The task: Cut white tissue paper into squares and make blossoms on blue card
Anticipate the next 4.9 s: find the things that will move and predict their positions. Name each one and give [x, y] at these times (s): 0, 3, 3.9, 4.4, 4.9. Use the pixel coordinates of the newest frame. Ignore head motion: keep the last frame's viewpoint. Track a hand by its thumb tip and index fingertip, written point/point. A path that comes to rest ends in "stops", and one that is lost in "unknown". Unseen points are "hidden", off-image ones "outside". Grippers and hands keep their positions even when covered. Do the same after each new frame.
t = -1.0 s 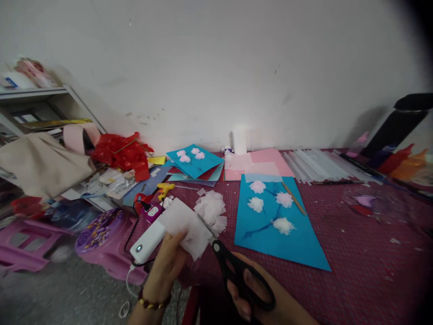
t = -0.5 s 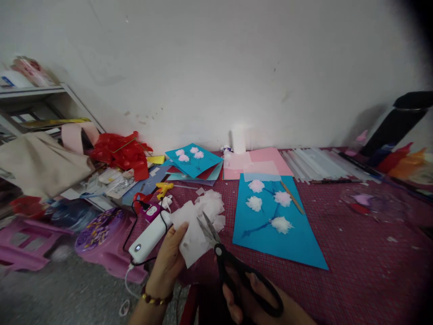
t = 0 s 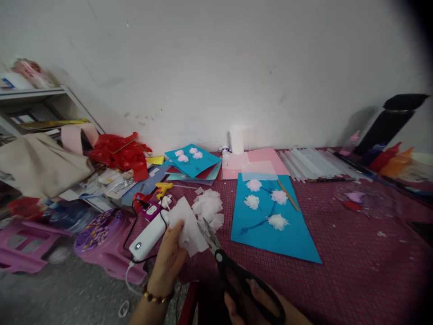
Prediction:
black-handled scissors: [229, 269] [264, 277] [282, 248] [284, 252] [282, 249]
white tissue paper sheet: [187, 227] [217, 207] [236, 215] [247, 219] [250, 223]
left hand: [184, 221]/[184, 212] [212, 194]/[211, 192] unknown
right hand: [249, 279]/[226, 281] [300, 307]/[260, 281] [314, 262]/[272, 251] [302, 260]/[280, 269] [293, 262]/[273, 260]

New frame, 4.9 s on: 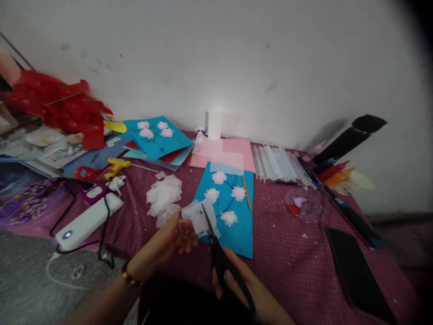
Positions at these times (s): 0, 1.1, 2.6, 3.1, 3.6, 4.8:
black-handled scissors: [219, 254] [178, 233] [182, 237] [179, 239] [177, 235] [181, 224]
white tissue paper strip: hidden [161, 206] [164, 208] [157, 212] [159, 219] [162, 206]
left hand: [184, 208]/[198, 234] [160, 191]/[160, 187] [164, 200]/[168, 196] [156, 196]/[162, 197] [162, 198]/[167, 202] [158, 205]/[165, 192]
right hand: [222, 271]/[209, 262] [174, 246]/[173, 237] [180, 254]/[180, 248] [182, 258]/[176, 253] [177, 252]/[175, 253] [182, 234]/[177, 242]

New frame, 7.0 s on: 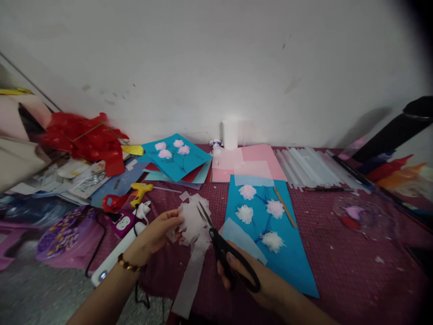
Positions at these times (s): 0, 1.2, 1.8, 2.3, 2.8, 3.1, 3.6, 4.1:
black-handled scissors: [221, 245] [219, 253] [219, 256] [220, 252] [219, 252] [220, 251] [226, 247] [221, 252]
white tissue paper strip: [191, 219] [194, 224] [192, 223] [196, 220] [197, 224] [197, 218] [194, 208] [199, 223]
left hand: [187, 220]/[183, 222] [198, 227]/[193, 233] [192, 220]/[189, 232] [196, 221]/[190, 232] [198, 226]/[193, 232] [198, 220]/[192, 225] [191, 209]/[189, 211] [201, 227]/[198, 234]
right hand: [226, 254]/[220, 265] [221, 267]/[221, 275] [221, 267]/[219, 273] [226, 262]/[219, 272] [221, 262]/[216, 268] [224, 265]/[215, 266] [234, 254]/[221, 257] [222, 264]/[215, 260]

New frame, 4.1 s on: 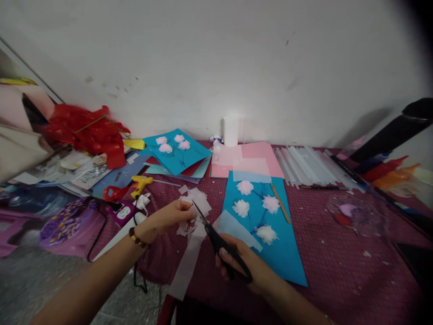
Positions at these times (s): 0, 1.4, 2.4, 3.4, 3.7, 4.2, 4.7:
black-handled scissors: [216, 240] [217, 237] [217, 243] [215, 239] [222, 237] [225, 238] [215, 256]
white tissue paper strip: [196, 213] [192, 202] hidden hidden hidden hidden hidden
long white tissue paper strip: [187, 263] [187, 263] [187, 263] [187, 263] [187, 263] [190, 261] [171, 229]
left hand: [198, 217]/[195, 224] [192, 208]/[194, 193] [185, 198]/[184, 184] [189, 210]/[190, 193] [184, 234]/[184, 234] [190, 238]/[187, 238] [176, 220]/[178, 204]
right hand: [217, 250]/[211, 248] [223, 242]/[213, 248] [225, 249]/[215, 255] [223, 241]/[214, 251] [233, 239]/[217, 245] [235, 245]/[219, 245] [216, 273]/[214, 272]

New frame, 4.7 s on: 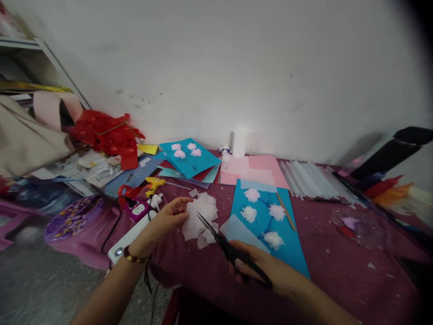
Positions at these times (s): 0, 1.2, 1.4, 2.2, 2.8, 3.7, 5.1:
black-handled scissors: [229, 249] [221, 259] [209, 267] [197, 309] outside outside [222, 268]
long white tissue paper strip: [194, 219] [180, 222] [181, 221] [164, 275] outside outside [178, 248]
left hand: [193, 215]/[194, 202] [188, 212]/[192, 196] [185, 217]/[182, 199] [169, 261]/[162, 241] [189, 322]/[195, 265] outside [194, 239]/[183, 241]
right hand: [232, 261]/[227, 265] [242, 271]/[224, 266] [228, 275]/[203, 279] outside outside outside [238, 276]/[218, 271]

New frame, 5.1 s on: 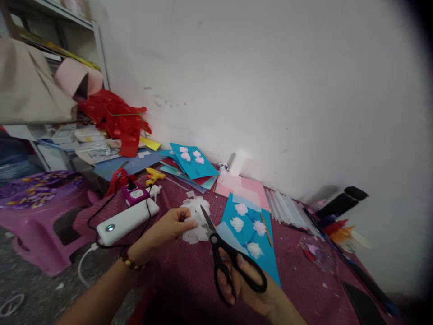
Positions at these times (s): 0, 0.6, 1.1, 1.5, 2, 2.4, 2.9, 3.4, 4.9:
black-handled scissors: [222, 250] [222, 227] [227, 227] [222, 231] [222, 231] [221, 231] [221, 233] [221, 230] [280, 229]
long white tissue paper strip: [196, 220] [204, 205] [198, 204] [194, 199] [201, 208] [203, 210] [203, 211] [198, 202] hidden
left hand: [199, 223]/[187, 225] [206, 205]/[198, 209] [195, 198]/[193, 195] [191, 195]/[188, 188] [201, 207]/[200, 199] [204, 214]/[204, 201] [202, 209]/[198, 211] [198, 200]/[192, 204] [191, 198]/[193, 202]
right hand: [237, 254]/[216, 255] [230, 230]/[219, 233] [238, 232]/[224, 239] [232, 235]/[221, 247] [229, 234]/[217, 245] [227, 236]/[215, 243] [226, 233]/[215, 242] [228, 232]/[217, 247] [302, 243]/[265, 229]

